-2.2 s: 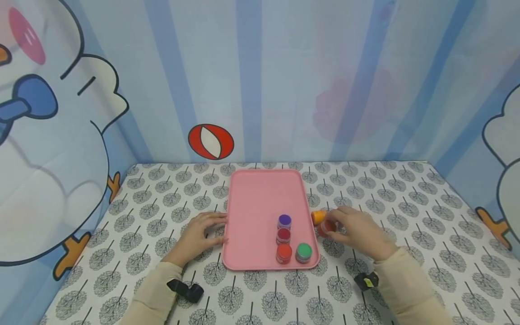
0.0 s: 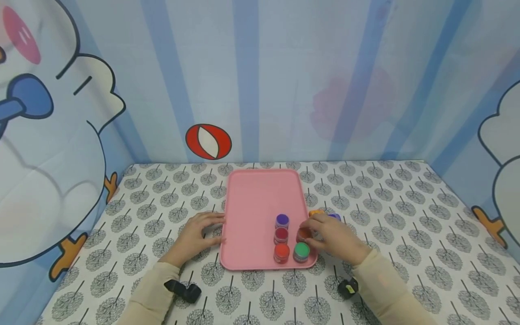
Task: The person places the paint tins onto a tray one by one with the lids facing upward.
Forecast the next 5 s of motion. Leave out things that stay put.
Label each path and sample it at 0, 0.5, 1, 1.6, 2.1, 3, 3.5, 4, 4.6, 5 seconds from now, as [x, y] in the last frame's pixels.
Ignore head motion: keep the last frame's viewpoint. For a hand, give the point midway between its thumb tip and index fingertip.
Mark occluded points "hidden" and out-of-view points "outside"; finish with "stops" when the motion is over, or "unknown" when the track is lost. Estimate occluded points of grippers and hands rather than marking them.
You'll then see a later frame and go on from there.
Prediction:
right hand: [298, 230] [302, 224] [305, 218] [309, 213] [314, 210] [314, 211] [313, 212] [313, 211] [309, 209] [304, 209]

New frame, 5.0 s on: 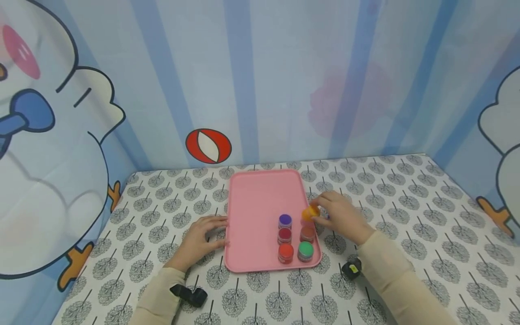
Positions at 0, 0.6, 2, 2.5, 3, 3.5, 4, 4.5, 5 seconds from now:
right hand: [306, 208] [301, 208] [299, 211] [301, 211] [312, 206] [325, 209] [332, 214] [332, 218] [329, 215]

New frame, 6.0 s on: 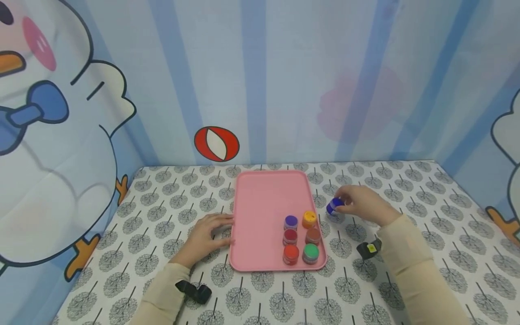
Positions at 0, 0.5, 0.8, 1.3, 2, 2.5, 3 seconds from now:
dark blue paint tin: [335, 207] [327, 204] [319, 204] [311, 203] [305, 205] stops
right hand: [328, 202] [320, 201] [313, 200] [305, 200] [299, 201] stops

